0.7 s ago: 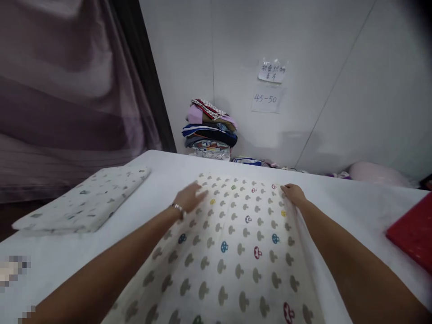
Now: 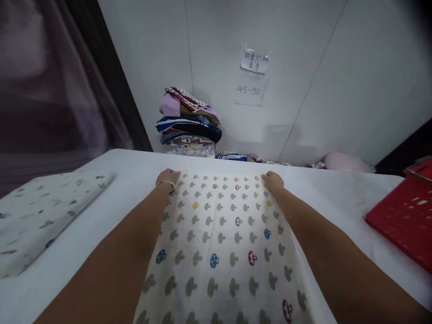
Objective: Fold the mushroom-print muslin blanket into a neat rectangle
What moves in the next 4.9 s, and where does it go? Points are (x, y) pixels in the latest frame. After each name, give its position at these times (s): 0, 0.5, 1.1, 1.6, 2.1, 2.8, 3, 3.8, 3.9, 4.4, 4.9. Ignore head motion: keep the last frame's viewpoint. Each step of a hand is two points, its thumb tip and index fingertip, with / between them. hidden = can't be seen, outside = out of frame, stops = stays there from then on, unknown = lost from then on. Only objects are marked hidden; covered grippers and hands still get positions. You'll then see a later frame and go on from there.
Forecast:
mushroom-print muslin blanket: (216, 241) (214, 234) (207, 246) (210, 257) (218, 266) (219, 265) (223, 283) (219, 288) (220, 290) (220, 278) (219, 285)
left hand: (178, 171)/(172, 173) (184, 195)/(181, 185) (263, 263)/(258, 246) (309, 261)/(288, 251) (332, 321)/(316, 300) outside outside outside outside outside outside
right hand: (264, 176)/(265, 177) (268, 183)/(272, 191) (305, 254)/(302, 271) outside outside outside outside outside outside outside outside

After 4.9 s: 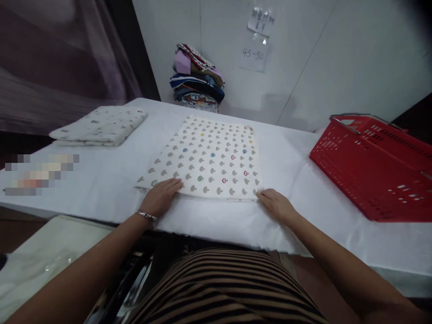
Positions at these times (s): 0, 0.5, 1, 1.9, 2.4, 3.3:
left hand: (173, 192)/(182, 185) (143, 186)/(155, 176) (133, 183)/(140, 178) (238, 172)/(238, 162) (244, 159)/(241, 151) (255, 210)/(260, 195)
right hand: (264, 201)/(254, 196) (263, 199)/(253, 196) (261, 199)/(254, 197) (260, 201)/(253, 196) (258, 202)/(252, 196) (265, 199)/(255, 187)

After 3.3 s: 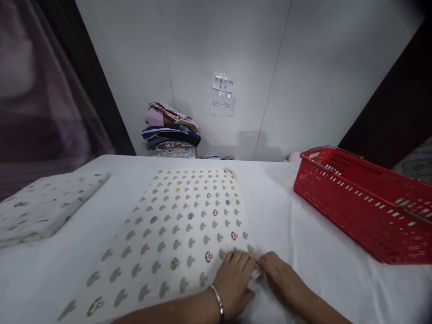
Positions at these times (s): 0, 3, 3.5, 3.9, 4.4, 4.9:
mushroom-print muslin blanket: (184, 214) (208, 124) (211, 190) (212, 200) (211, 208) (209, 208)
left hand: (258, 300)/(260, 268) (123, 60)/(120, 54) unknown
right hand: (267, 275)/(251, 262) (305, 103)/(306, 102) (271, 221)/(271, 216) (275, 243)/(275, 238) (277, 252)/(280, 235) (229, 251)/(225, 251)

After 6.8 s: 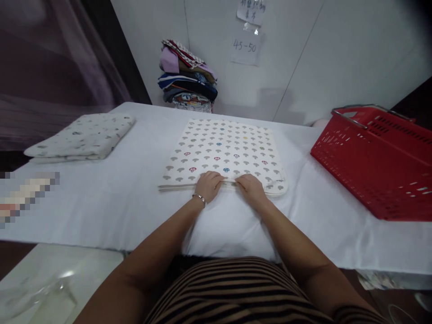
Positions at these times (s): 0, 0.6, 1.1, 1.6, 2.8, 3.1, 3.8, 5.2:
left hand: (222, 181)/(224, 181) (224, 185)/(224, 190) (224, 189)/(225, 192) (220, 188)/(220, 188) (205, 186)/(210, 187) (205, 189)/(209, 188) (205, 189)/(208, 187) (169, 187)/(173, 187)
right hand: (237, 183)/(234, 182) (236, 183)/(233, 183) (235, 189)/(230, 187) (236, 188)/(232, 186) (236, 190)/(231, 189) (235, 190)/(231, 189) (217, 191)/(218, 191) (218, 192)/(216, 190)

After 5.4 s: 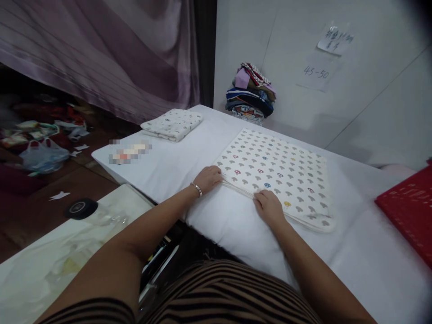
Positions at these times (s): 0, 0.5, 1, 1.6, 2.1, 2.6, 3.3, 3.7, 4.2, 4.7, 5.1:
left hand: (221, 180)/(222, 181) (223, 179)/(224, 182) (217, 181)/(218, 182) (210, 179)/(211, 179) (210, 177)/(212, 179) (208, 178)/(211, 180) (209, 177)/(210, 180) (205, 179)/(207, 181) (208, 175)/(211, 175) (219, 183)/(224, 182) (235, 190)/(236, 191)

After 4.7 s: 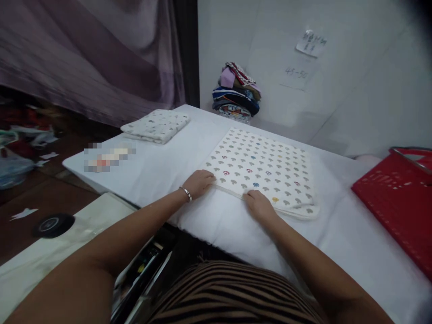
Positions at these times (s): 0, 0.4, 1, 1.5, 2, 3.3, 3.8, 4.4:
left hand: (211, 184)/(216, 182) (227, 189)/(228, 190) (245, 195)/(244, 194) stops
right hand: (248, 199)/(244, 200) (247, 198)/(243, 198) (297, 208)/(291, 205) (318, 215)/(319, 213) (315, 208)/(312, 207) (313, 219)/(313, 219) (315, 215)/(319, 219) (313, 213)/(320, 218)

